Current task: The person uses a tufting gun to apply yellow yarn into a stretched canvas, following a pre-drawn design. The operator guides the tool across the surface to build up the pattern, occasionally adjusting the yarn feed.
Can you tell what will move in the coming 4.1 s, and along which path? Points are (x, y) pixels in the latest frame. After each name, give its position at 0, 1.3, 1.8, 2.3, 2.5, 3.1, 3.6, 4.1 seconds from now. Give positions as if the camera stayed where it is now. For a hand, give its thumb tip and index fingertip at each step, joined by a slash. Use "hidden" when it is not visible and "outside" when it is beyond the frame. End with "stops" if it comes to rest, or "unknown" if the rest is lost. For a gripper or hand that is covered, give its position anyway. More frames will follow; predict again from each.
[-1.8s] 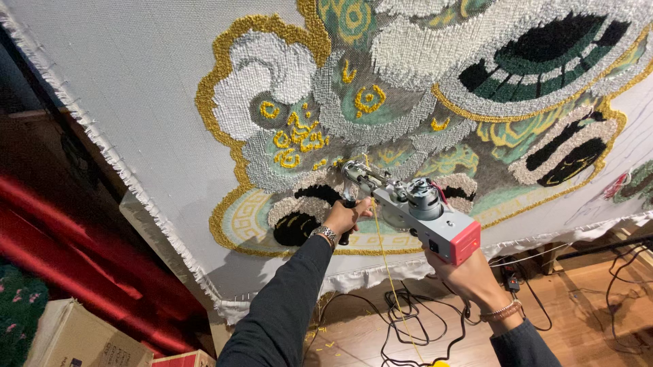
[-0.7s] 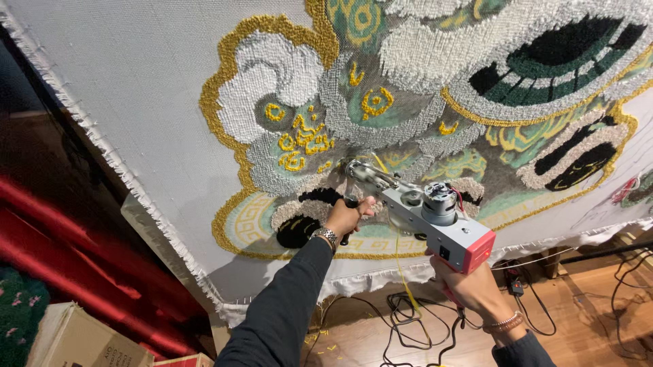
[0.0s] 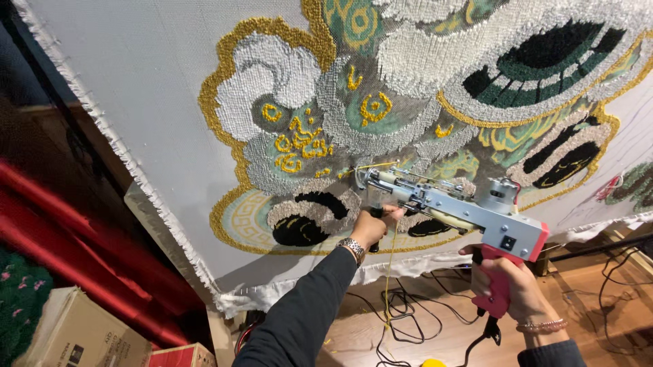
grey and pink tufting gun: (471, 216) (447, 212) (431, 212) (430, 210) (431, 207) (434, 208) (449, 212) (480, 224)
left hand: (400, 213)/(398, 214) (380, 217)/(382, 219) (376, 206)/(375, 210) (372, 205)/(372, 206) (371, 202)/(371, 203) (371, 199)/(369, 206) (384, 205)/(379, 197) (397, 214)/(403, 219)
right hand: (486, 259)/(473, 257) (462, 256)/(442, 249) (437, 258)/(426, 248) (436, 253)/(426, 252) (436, 253)/(427, 251) (439, 252)/(430, 250) (460, 261)/(441, 248) (493, 276)/(469, 263)

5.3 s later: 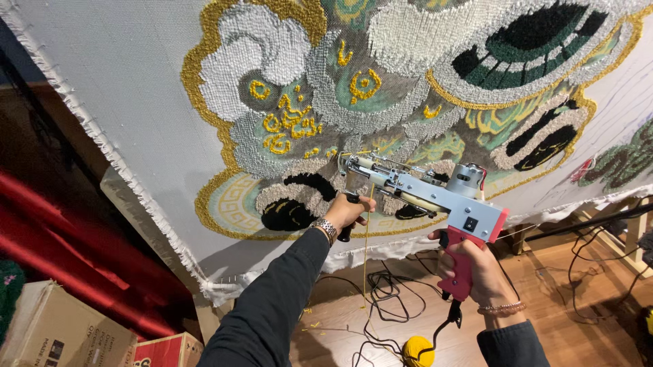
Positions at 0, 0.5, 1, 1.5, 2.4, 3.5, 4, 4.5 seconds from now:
grey and pink tufting gun: (441, 201) (427, 193) (409, 202) (411, 197) (423, 196) (423, 192) (439, 199) (470, 193)
left hand: (374, 203)/(373, 207) (369, 190)/(367, 197) (362, 192)/(365, 193) (360, 196)/(362, 199) (354, 203)/(346, 205) (340, 187)/(329, 191) (375, 189)/(377, 186) (392, 186)/(395, 194)
right hand: (454, 246)/(434, 238) (434, 239)/(420, 229) (420, 244)/(419, 232) (419, 245)/(414, 237) (423, 238)/(409, 231) (421, 235)/(412, 229) (452, 244)/(442, 235) (493, 236)/(461, 228)

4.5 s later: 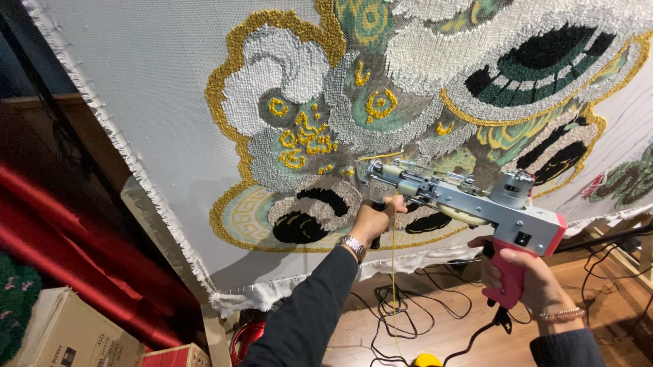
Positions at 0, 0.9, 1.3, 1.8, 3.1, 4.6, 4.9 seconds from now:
grey and pink tufting gun: (480, 209) (373, 244) (375, 250) (383, 252) (397, 245) (517, 216) (521, 203)
left hand: (401, 200)/(404, 208) (307, 242)/(302, 249) (309, 246)/(304, 253) (318, 247)/(313, 251) (339, 237)/(339, 241) (444, 215)/(443, 217) (456, 212)/(451, 214)
right hand: (504, 252)/(471, 244) (361, 203)/(357, 170) (364, 208)/(357, 170) (361, 209)/(355, 170) outside (602, 235)/(549, 237) (584, 224)/(550, 241)

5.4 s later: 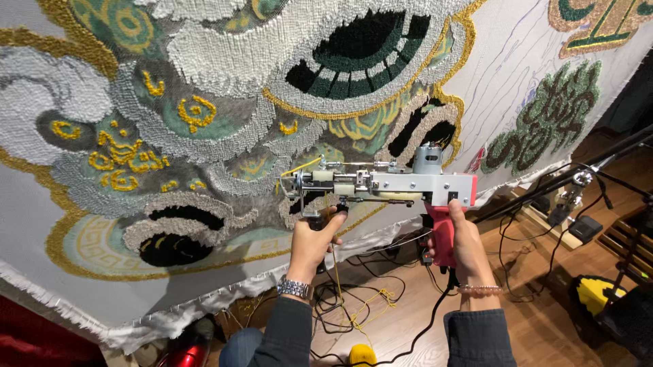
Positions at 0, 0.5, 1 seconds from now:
grey and pink tufting gun: (401, 186) (389, 193) (349, 192)
left hand: (342, 218)/(338, 214) (258, 214)/(318, 208) (203, 222)/(290, 227)
right hand: (455, 203)/(433, 227) (477, 209)/(420, 215) (471, 217)/(384, 213)

